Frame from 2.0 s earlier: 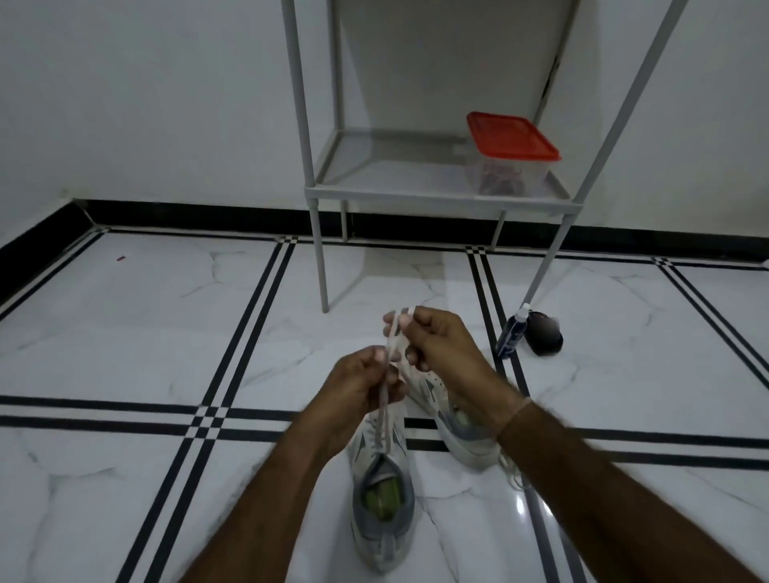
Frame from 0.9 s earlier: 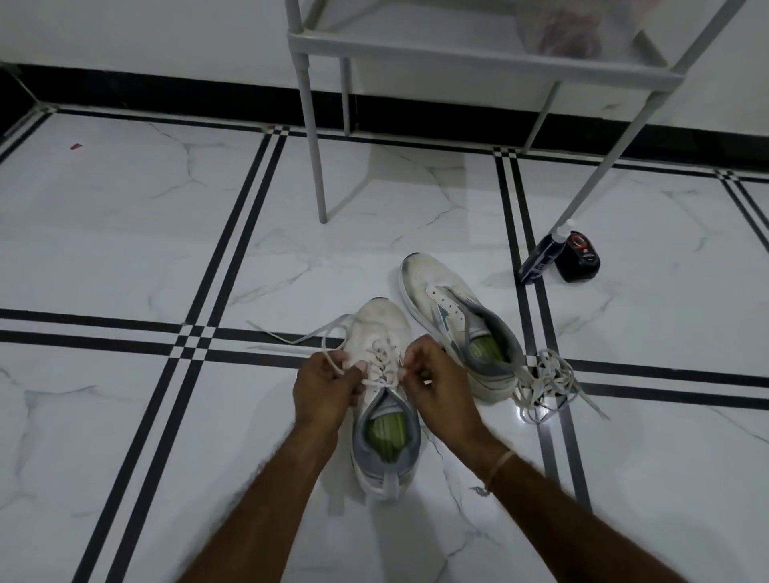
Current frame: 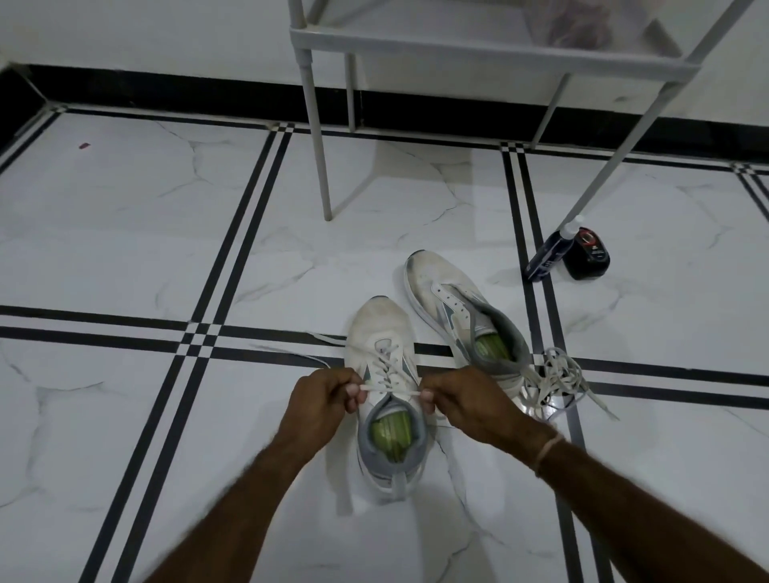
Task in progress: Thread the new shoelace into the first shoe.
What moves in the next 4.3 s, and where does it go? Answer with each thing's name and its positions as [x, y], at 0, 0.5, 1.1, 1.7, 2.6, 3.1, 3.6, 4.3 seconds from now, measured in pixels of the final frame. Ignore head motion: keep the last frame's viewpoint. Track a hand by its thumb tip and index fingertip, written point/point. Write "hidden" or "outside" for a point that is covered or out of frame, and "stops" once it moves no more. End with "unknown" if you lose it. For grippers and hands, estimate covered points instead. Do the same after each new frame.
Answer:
white sneaker with green insole: [389, 399] [391, 398] [394, 409] [395, 413] [396, 411] [392, 407] [395, 407] [394, 415]
left hand: [349, 386]/[359, 404] [357, 374]/[374, 370] [379, 371]/[390, 360] [402, 378]/[398, 371] [390, 386]/[394, 390] [388, 363]/[399, 394] [356, 369]/[365, 392] [359, 367]/[371, 393]
right hand: [418, 385]/[430, 409] [416, 380]/[399, 381] [406, 359]/[393, 354] [399, 376]/[394, 374] [407, 391]/[406, 389] [399, 386]/[397, 379] [435, 392]/[437, 404] [416, 391]/[423, 406]

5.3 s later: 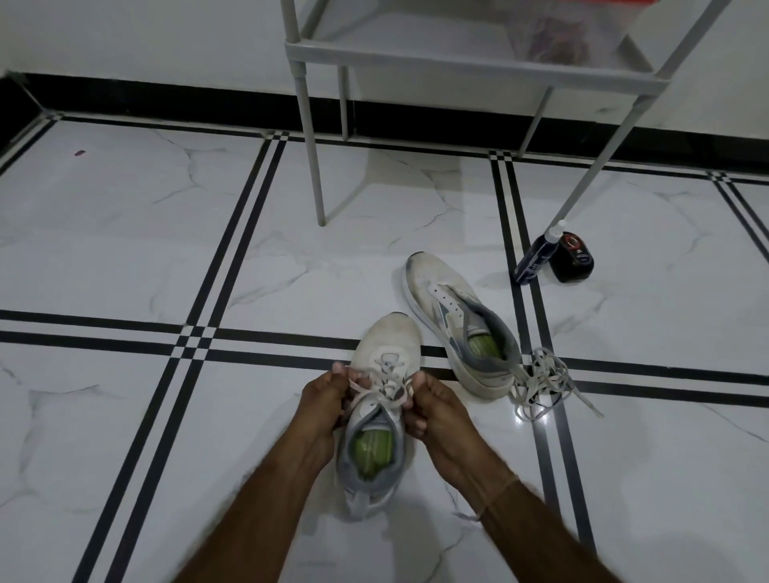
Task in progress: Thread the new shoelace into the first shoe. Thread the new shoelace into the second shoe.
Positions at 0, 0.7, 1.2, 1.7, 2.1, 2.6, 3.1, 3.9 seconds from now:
white sneaker with green insole: [379, 415] [375, 403] [370, 398] [325, 367] [331, 355] stops
white sneaker with green insole: [463, 325] [463, 325] [463, 325] [463, 325] [463, 320] [451, 354] [471, 356] [471, 356]
white shoelace: [383, 385] [375, 381] [374, 376] [326, 341] stops
white shoelace: [543, 382] [543, 382] [543, 382] [543, 382] [543, 382] [543, 382] [538, 378] [543, 351]
left hand: [342, 360]/[366, 381] [326, 353]/[341, 368] [364, 388]/[346, 372] [315, 348]/[282, 335] [485, 342]/[459, 334] [443, 376]/[427, 348] [571, 364]/[565, 361] [558, 283]/[548, 307]
right hand: [414, 371]/[405, 392] [417, 377]/[417, 400] [389, 413]/[395, 372] [346, 376]/[353, 340] [492, 349]/[502, 330] [514, 390]/[519, 370] [572, 367]/[563, 364] [671, 299]/[647, 335]

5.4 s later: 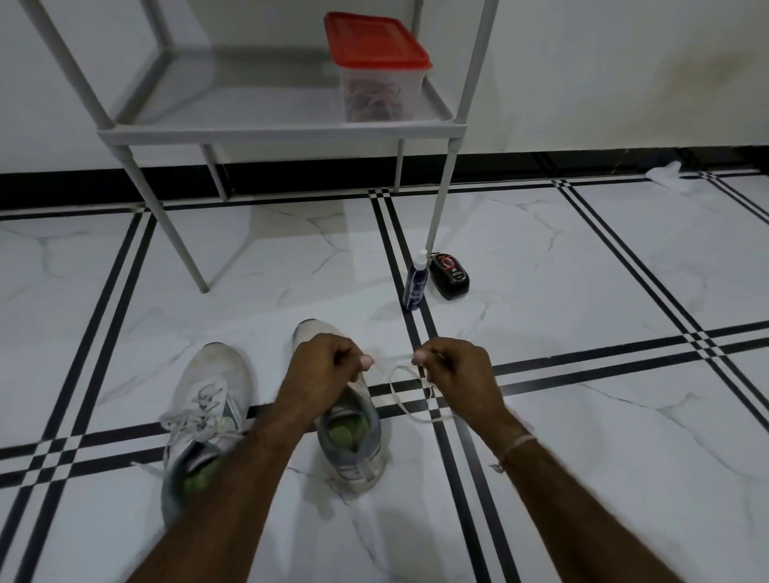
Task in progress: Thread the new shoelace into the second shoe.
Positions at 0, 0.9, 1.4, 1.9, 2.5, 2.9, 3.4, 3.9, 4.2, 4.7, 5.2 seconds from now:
white sneaker with green insole: [340, 409] [340, 409] [346, 404] [351, 457] [350, 461] [353, 462] [349, 464] [348, 469] [347, 468] [351, 468] [357, 474]
white shoelace: [411, 394] [455, 366] [448, 369] [440, 382] [439, 384] [439, 385] [438, 383] [440, 395] [435, 397] [339, 402] [366, 421]
left hand: [367, 355]/[365, 370] [360, 334]/[358, 339] [333, 383]/[325, 370] [343, 407]/[348, 413] [344, 410]/[349, 414] [355, 398]/[354, 406] [336, 388]/[336, 407] [317, 368]/[319, 380] [346, 399]/[334, 403] [289, 379]/[279, 377] [365, 426]/[364, 409]
right hand: [417, 349]/[419, 364] [361, 353]/[356, 342] [352, 357]/[351, 357] [360, 413]/[356, 422] [357, 411]/[351, 414] [361, 418]/[362, 413] [372, 417]/[361, 416] [367, 418]/[360, 417] [366, 419]/[360, 417] [379, 398]/[378, 394] [376, 438]/[375, 415]

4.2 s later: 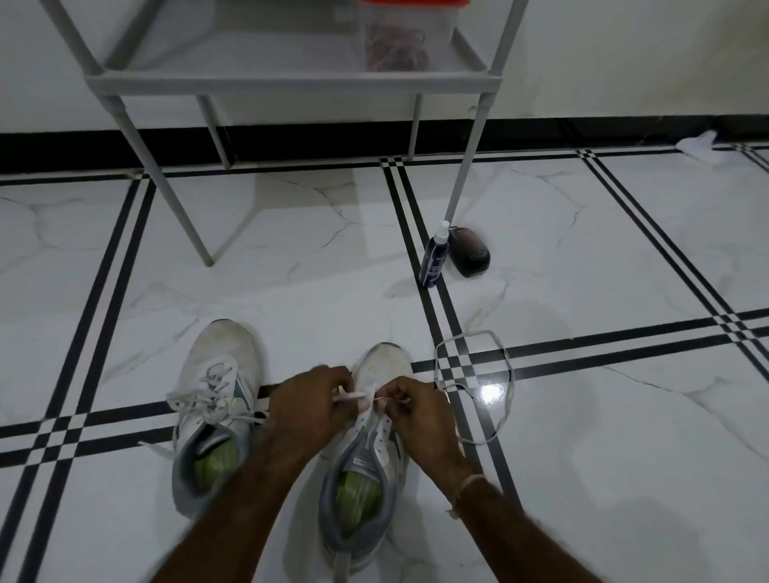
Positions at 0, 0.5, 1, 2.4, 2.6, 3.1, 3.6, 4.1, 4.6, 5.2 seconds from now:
white sneaker with green insole: [365, 452] [372, 455] [377, 460] [361, 462] [361, 462] [361, 462] [361, 462] [356, 462] [374, 477] [374, 477]
white shoelace: [457, 380] [357, 384] [384, 404] [377, 382] [362, 369] [371, 391] [288, 397] [284, 401] [286, 405] [288, 407]
left hand: [363, 380]/[350, 384] [303, 359]/[293, 357] [384, 410]/[383, 391] [372, 367]/[366, 345] [317, 359]/[324, 388] [357, 377]/[363, 396] [378, 391]/[382, 389] [364, 390]/[365, 395] [368, 413]/[368, 414] [379, 412]/[376, 417]
right hand: [383, 401]/[378, 399] [399, 380]/[398, 376] [395, 421]/[394, 397] [392, 374]/[385, 377] [410, 365]/[403, 371] [388, 380]/[382, 382] [385, 382]/[393, 379] [346, 436]/[385, 394] [389, 425]/[386, 419] [389, 427]/[381, 422]

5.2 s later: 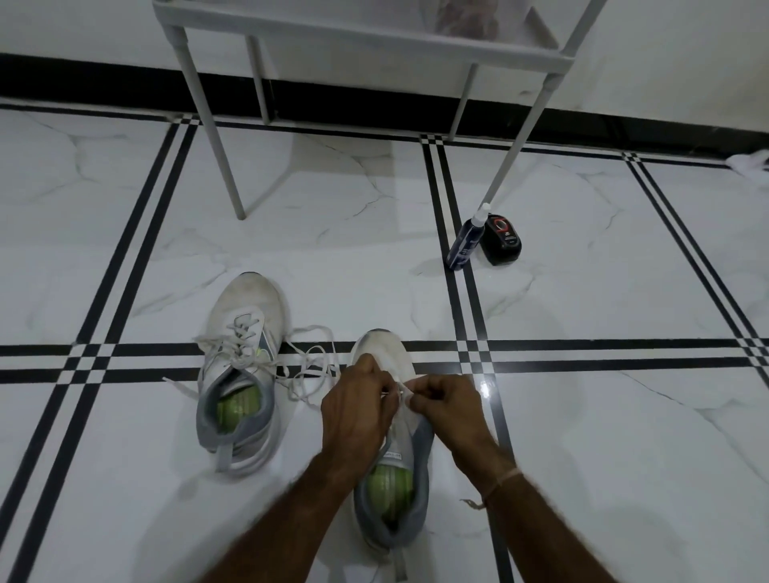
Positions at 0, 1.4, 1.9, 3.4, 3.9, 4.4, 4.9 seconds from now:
white sneaker with green insole: [393, 440] [389, 431] [382, 437] [383, 421] stops
white shoelace: [310, 364] [397, 369] [398, 390] [421, 336] [449, 173] outside outside
left hand: [398, 382]/[394, 387] [392, 395]/[383, 368] [383, 407]/[371, 361] [379, 275]/[401, 286] outside unknown
right hand: [406, 398]/[399, 392] [412, 373]/[423, 364] [397, 393]/[412, 389] [436, 281]/[416, 293] outside/[488, 22] unknown

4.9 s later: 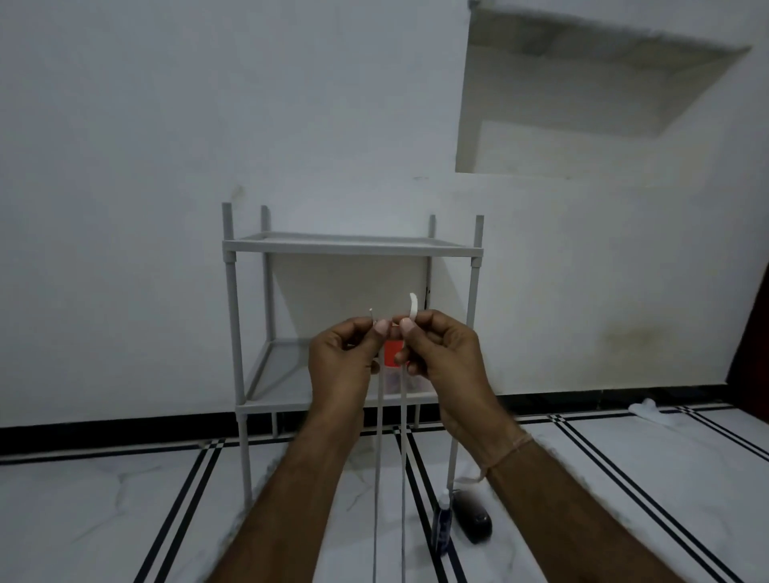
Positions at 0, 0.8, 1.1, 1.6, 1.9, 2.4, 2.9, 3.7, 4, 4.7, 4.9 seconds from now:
white shoelace: [390, 421] [372, 512] [389, 522] [383, 579] outside outside outside outside [395, 549] [403, 443] [404, 420]
left hand: [385, 320]/[389, 319] [351, 378]/[369, 391] [386, 508]/[403, 529] [370, 563]/[392, 580] outside outside outside [374, 547]/[389, 555] [377, 479]/[392, 482] [392, 346]/[405, 346] [394, 320]/[409, 321]
right hand: [406, 323]/[396, 322] [369, 456]/[359, 480] [394, 456]/[381, 470] [384, 555]/[376, 563] outside outside outside [413, 547]/[400, 566] [418, 474]/[402, 487] [426, 348]/[414, 349] [429, 324]/[416, 325]

